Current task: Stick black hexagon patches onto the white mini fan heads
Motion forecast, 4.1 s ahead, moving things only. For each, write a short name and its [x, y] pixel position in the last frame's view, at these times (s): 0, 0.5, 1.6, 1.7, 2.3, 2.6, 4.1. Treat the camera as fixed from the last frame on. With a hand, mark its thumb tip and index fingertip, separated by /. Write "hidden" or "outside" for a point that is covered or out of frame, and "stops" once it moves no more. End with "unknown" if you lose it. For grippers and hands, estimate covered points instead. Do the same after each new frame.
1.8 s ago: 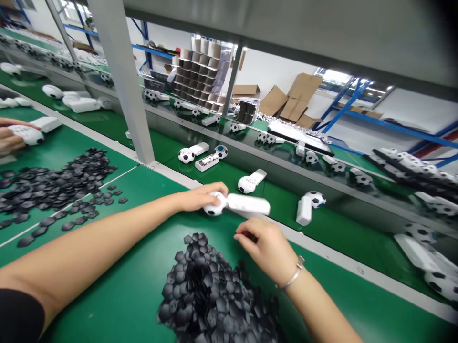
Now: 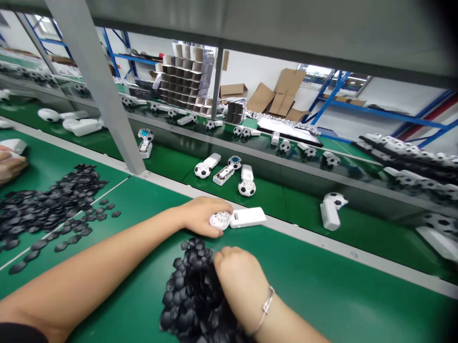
white soccer-ball mini fan: [237, 219] [227, 229] [231, 228] [232, 225] [232, 225] [231, 225] [220, 214]
left hand: [218, 233]/[231, 217] [209, 248]/[224, 227] [214, 235]/[224, 222] [215, 234]/[225, 220] [216, 236]/[226, 218] [213, 240]/[228, 218] [220, 242]/[224, 224]
right hand: [224, 261]/[220, 267] [222, 238]/[218, 241] [213, 268]/[210, 267] [213, 271]/[211, 263] [215, 270]/[215, 265] [217, 270]/[214, 266] [232, 268]/[227, 272]

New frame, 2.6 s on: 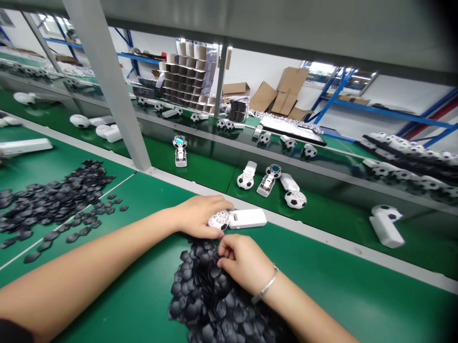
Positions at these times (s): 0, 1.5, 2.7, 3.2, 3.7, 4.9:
white soccer-ball mini fan: [237, 219] [226, 209] [207, 216] [207, 208] [208, 210] [206, 216]
left hand: [220, 234]/[234, 213] [227, 235]/[230, 219] [222, 244]/[225, 226] [229, 227]/[233, 217] [229, 225]/[230, 204] [218, 228]/[226, 211]
right hand: [224, 263]/[221, 259] [238, 262]/[233, 265] [232, 231]/[221, 236] [253, 244]/[244, 245] [247, 254]/[240, 261] [222, 221]/[216, 224]

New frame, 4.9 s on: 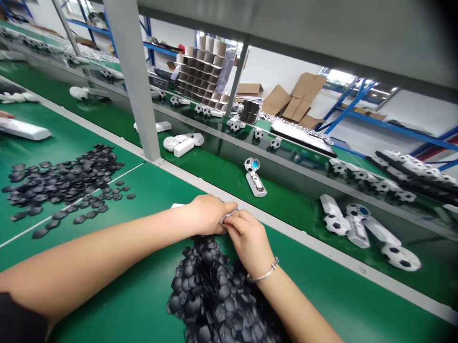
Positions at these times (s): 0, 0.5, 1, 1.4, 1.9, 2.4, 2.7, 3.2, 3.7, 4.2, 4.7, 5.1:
white soccer-ball mini fan: [211, 213] [217, 182] [344, 217] stops
white soccer-ball mini fan: [188, 145] [188, 145] [201, 145] [223, 154] [226, 174] [237, 210] [246, 208] [242, 205] [242, 210] [240, 211] [239, 210] [239, 200]
left hand: [223, 228]/[231, 212] [232, 190]/[231, 173] [203, 155]/[200, 144] [220, 164]/[216, 155] [232, 170]/[221, 143] [226, 205]/[225, 190] [233, 210]/[231, 193] [223, 220]/[228, 199] [223, 227]/[235, 210] [224, 229]/[238, 213] [231, 223]/[240, 213] [225, 210]/[231, 200]
right hand: [228, 222]/[223, 224] [256, 202]/[258, 196] [263, 203]/[263, 196] [234, 225]/[227, 223] [213, 242]/[203, 234] [223, 241]/[210, 236] [222, 257]/[217, 255] [236, 248]/[223, 255] [241, 228]/[234, 229] [237, 221]/[235, 225] [235, 223]/[236, 228] [213, 238]/[207, 236]

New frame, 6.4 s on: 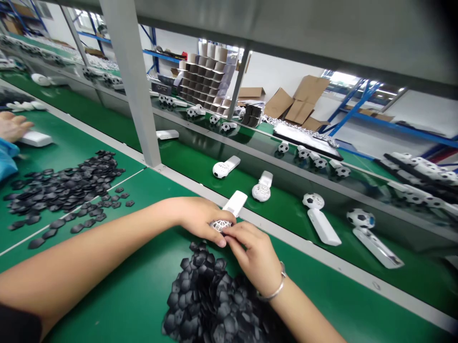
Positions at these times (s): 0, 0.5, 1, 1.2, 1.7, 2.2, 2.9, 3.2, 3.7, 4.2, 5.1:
white soccer-ball mini fan: [229, 213] [231, 215] [231, 219] [227, 208] [217, 212] [210, 218] [210, 202] [212, 207] [214, 217] [218, 222] [250, 184]
white soccer-ball mini fan: [226, 167] [226, 167] [226, 167] [226, 167] [226, 167] [226, 167] [226, 167] [226, 167] [226, 167] [226, 167] [290, 205]
left hand: [225, 248]/[235, 227] [229, 255]/[231, 229] [226, 242]/[231, 228] [228, 238]/[230, 218] [225, 248]/[234, 222] [224, 246]/[231, 223] [218, 227]/[224, 203] [216, 228]/[229, 205] [222, 242]/[229, 212] [222, 233]/[230, 213] [231, 203]/[236, 182]
right hand: [230, 236]/[221, 232] [226, 238]/[225, 242] [224, 265]/[215, 264] [225, 268]/[218, 264] [231, 248]/[231, 251] [234, 237]/[236, 239] [223, 246]/[216, 240] [225, 238]/[220, 239] [226, 225]/[229, 228] [224, 223]/[238, 218] [271, 210]/[278, 201]

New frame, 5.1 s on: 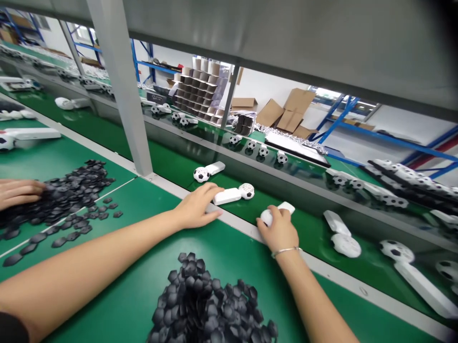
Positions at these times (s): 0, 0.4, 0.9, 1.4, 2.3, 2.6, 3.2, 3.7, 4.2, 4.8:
white soccer-ball mini fan: [234, 194] [322, 246] stops
white soccer-ball mini fan: [276, 213] [243, 213] [253, 220] [226, 236] [227, 236] [225, 235] [231, 227] [218, 229] [215, 225] [214, 226]
left hand: [221, 212]/[227, 191] [220, 220]/[228, 207] [242, 231]/[251, 210] [214, 249]/[230, 225] [223, 259]/[233, 232] [223, 248]/[232, 231] [222, 238]/[226, 222] [211, 267]/[219, 240] [216, 265]/[221, 238] [216, 269]/[224, 237]
right hand: [262, 218]/[268, 209] [198, 255]/[192, 255] [197, 264]/[189, 262] [231, 245]/[228, 248] [226, 243]/[226, 245] [229, 240]/[228, 241] [210, 274]/[205, 271] [225, 252]/[219, 250] [221, 255]/[222, 259] [221, 253]/[227, 261]

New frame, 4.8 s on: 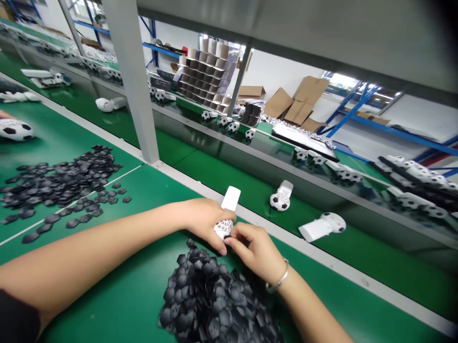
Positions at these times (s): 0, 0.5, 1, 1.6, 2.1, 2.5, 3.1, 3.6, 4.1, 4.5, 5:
white soccer-ball mini fan: [227, 213] [233, 216] [216, 203] [214, 215] [213, 215] [213, 215] [213, 215] [214, 215] [213, 214] [215, 215] [211, 205]
left hand: [223, 255]/[230, 226] [224, 252]/[231, 230] [211, 231]/[217, 209] [224, 247]/[233, 223] [226, 248]/[230, 224] [226, 250]/[232, 225] [227, 250]/[232, 223] [227, 250]/[235, 220] [228, 249]/[232, 223] [229, 254]/[234, 225] [226, 228]/[233, 215]
right hand: [228, 240]/[234, 248] [228, 246]/[238, 246] [218, 256]/[215, 257] [233, 236]/[229, 240] [234, 234]/[229, 232] [236, 233]/[229, 231] [232, 234]/[234, 234] [243, 230]/[236, 231] [237, 233]/[231, 232] [236, 234]/[237, 235] [224, 267]/[218, 263]

